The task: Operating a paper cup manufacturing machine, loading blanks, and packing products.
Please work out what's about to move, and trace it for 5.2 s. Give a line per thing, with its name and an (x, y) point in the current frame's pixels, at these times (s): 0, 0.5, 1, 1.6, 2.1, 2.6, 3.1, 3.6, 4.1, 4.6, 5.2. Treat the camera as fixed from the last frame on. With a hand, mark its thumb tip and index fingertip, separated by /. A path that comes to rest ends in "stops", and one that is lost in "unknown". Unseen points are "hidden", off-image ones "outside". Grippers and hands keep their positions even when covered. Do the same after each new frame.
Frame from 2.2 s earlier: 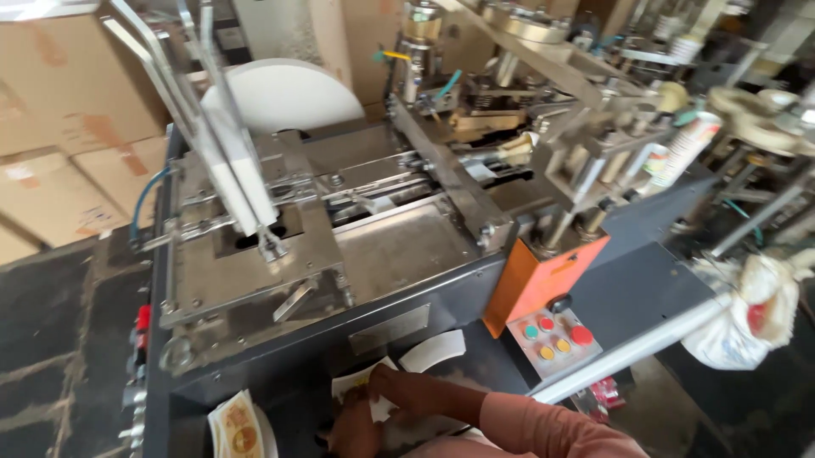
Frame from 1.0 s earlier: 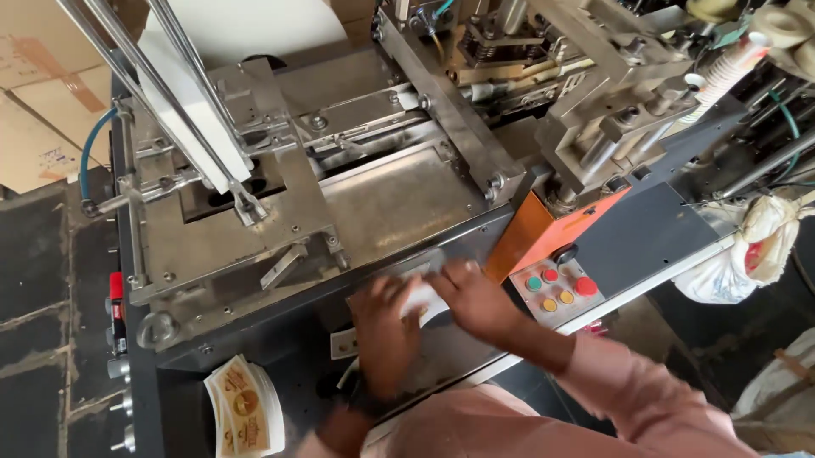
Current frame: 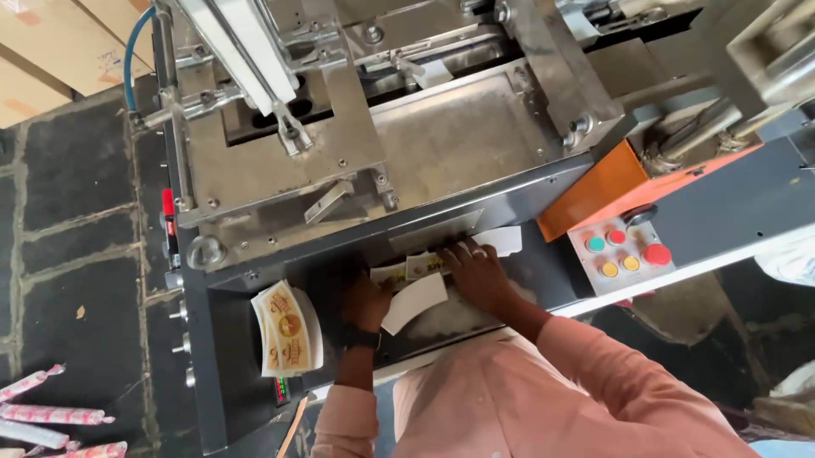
thick stack of white cup blanks: (497, 240) (497, 240) (469, 258) (488, 275) stops
thin stack of white cup blanks: (415, 302) (415, 302) (415, 302) (407, 313) (422, 314) (424, 332) (427, 372) stops
small bunch of white cup blanks: hidden hidden hidden hidden hidden (422, 299) (465, 211) (466, 242) (472, 262) hidden hidden
small bunch of white cup blanks: hidden hidden hidden hidden hidden hidden hidden hidden hidden (418, 305) (474, 224)
cup blanks with yellow-green print: (407, 270) (407, 273) (383, 285) hidden hidden hidden hidden hidden hidden hidden hidden
left hand: (392, 281)/(367, 277) (409, 269)/(398, 262) (377, 282)/(369, 275) (396, 339)/(395, 314) (415, 321)/(399, 295) (423, 325)/(405, 287) (448, 235)/(446, 191) (466, 260)/(459, 225) (469, 275)/(448, 255) (412, 322)/(407, 287) (453, 242)/(454, 202)
right hand: (454, 275)/(443, 252) (446, 281)/(437, 271) (456, 277)/(457, 256) (434, 314)/(421, 289) (439, 322)/(418, 302) (437, 314)/(426, 300) (481, 235)/(466, 186) (499, 252)/(484, 222) (491, 269)/(496, 241) (429, 318)/(417, 303) (493, 237)/(474, 189)

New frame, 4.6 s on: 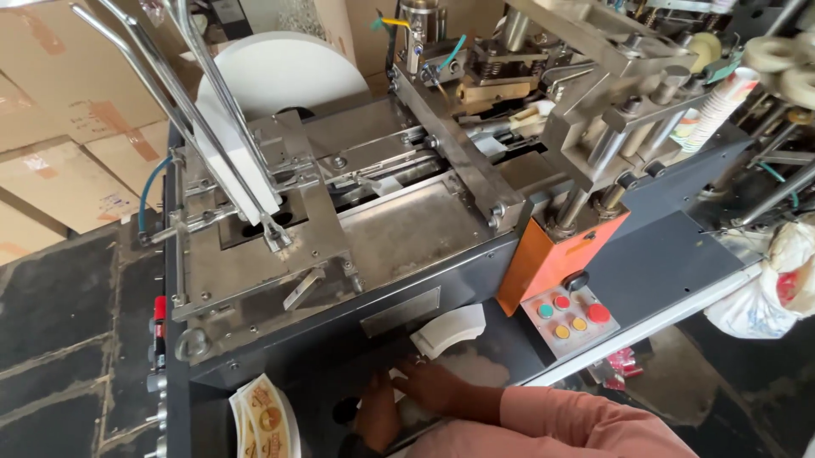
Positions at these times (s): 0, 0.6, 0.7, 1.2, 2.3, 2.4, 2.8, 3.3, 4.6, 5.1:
small bunch of white cup blanks: (396, 383) (429, 284) (428, 277) (431, 319) hidden hidden hidden hidden hidden hidden
small bunch of white cup blanks: hidden hidden hidden hidden (400, 388) (398, 379) (422, 280) (436, 311) hidden hidden
left hand: (392, 403)/(385, 366) (413, 302)/(410, 267) (419, 301)/(410, 263) (434, 329)/(420, 297) (404, 406)/(388, 376) (401, 398)/(385, 367) (417, 304)/(404, 275) (434, 328)/(424, 291) (575, 287)/(530, 282) (604, 273)/(561, 266)
right hand: (407, 393)/(394, 379) (447, 295)/(424, 255) (448, 299)/(425, 258) (466, 323)/(444, 300) (411, 388)/(399, 377) (412, 385)/(396, 369) (441, 299)/(418, 262) (461, 317)/(442, 288) (712, 308)/(697, 294) (769, 313)/(746, 297)

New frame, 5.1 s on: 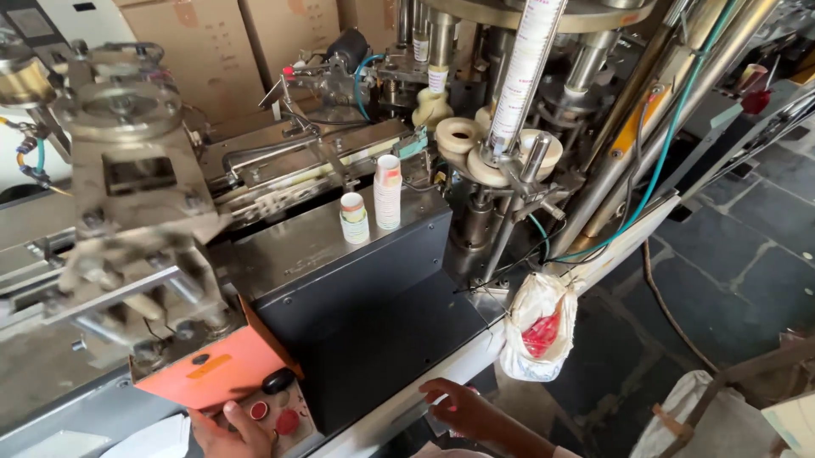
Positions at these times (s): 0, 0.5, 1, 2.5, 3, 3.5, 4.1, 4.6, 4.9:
paper cup: hidden hidden hidden hidden hidden (425, 343) outside hidden hidden
left hand: (231, 402)/(188, 398) (229, 401)/(189, 404) (226, 400)/(201, 413) unknown
right hand: (432, 409)/(425, 388) (433, 414)/(424, 401) (436, 417)/(427, 404) (609, 183)/(615, 148) (531, 133)/(533, 122) (445, 331)/(444, 329) (322, 444)/(318, 443) outside outside

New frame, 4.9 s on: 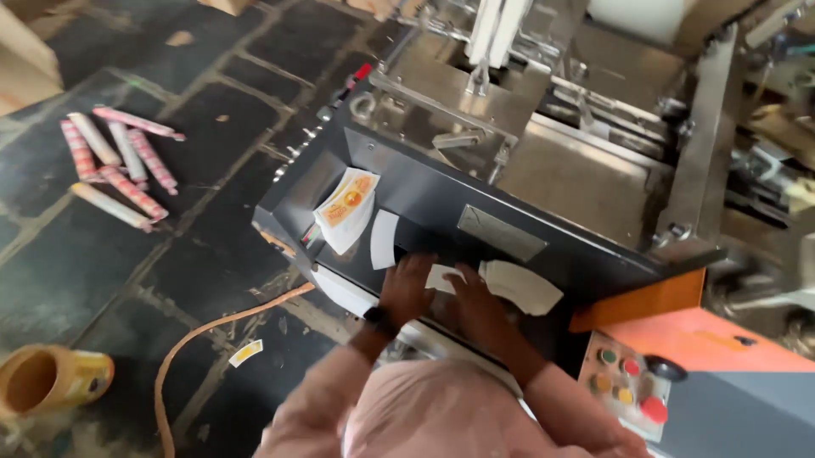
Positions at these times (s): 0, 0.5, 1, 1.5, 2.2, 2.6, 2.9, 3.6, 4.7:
thin stack of white cup blanks: (442, 277) (442, 276) (444, 274) (441, 272) (441, 274) (448, 270) (456, 275) (466, 267) (473, 286)
single orange-printed cup blank: (383, 239) (393, 223) (373, 213) (359, 182) (361, 182) (350, 190) stops
left hand: (431, 295)/(431, 264) (421, 278)/(407, 235) (357, 232)/(351, 221) (370, 194)/(349, 180) (369, 201)/(353, 173) (433, 268)/(429, 226) (435, 285)/(448, 260) (539, 220)/(562, 193) (476, 275)/(473, 248)
right hand: (443, 303)/(447, 280) (455, 294)/(449, 276) (453, 296)/(451, 274) (456, 297)/(452, 276) (455, 303)/(453, 281) (457, 296)/(454, 280) (460, 288)/(458, 276) (563, 239)/(576, 197) (515, 294)/(535, 274)

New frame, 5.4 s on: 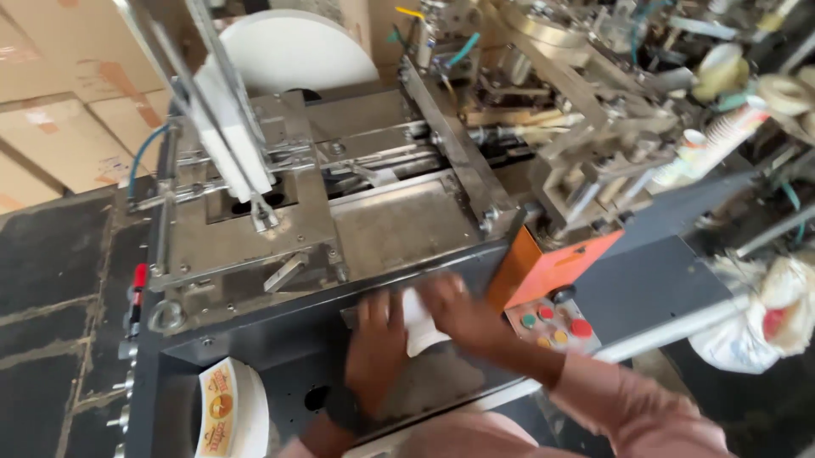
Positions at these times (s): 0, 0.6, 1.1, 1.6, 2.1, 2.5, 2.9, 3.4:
thick stack of white cup blanks: (428, 336) (428, 336) (428, 336) (433, 327) (409, 358) (423, 357) (419, 372) (409, 281)
thin stack of white cup blanks: (415, 307) (414, 267) (432, 362) hidden hidden hidden hidden hidden
left hand: (402, 333)/(395, 293) (397, 287)/(401, 261) (420, 364)/(412, 351) (401, 329)/(387, 329) (403, 391)/(398, 337) (413, 383)/(389, 330) (417, 396)/(388, 333) (392, 324)/(336, 249)
right hand: (438, 326)/(415, 286) (440, 277)/(421, 251) (445, 372)/(449, 335) (444, 325)/(467, 298) (413, 371)/(415, 325) (437, 375)/(423, 310) (424, 395)/(417, 333) (449, 358)/(465, 304)

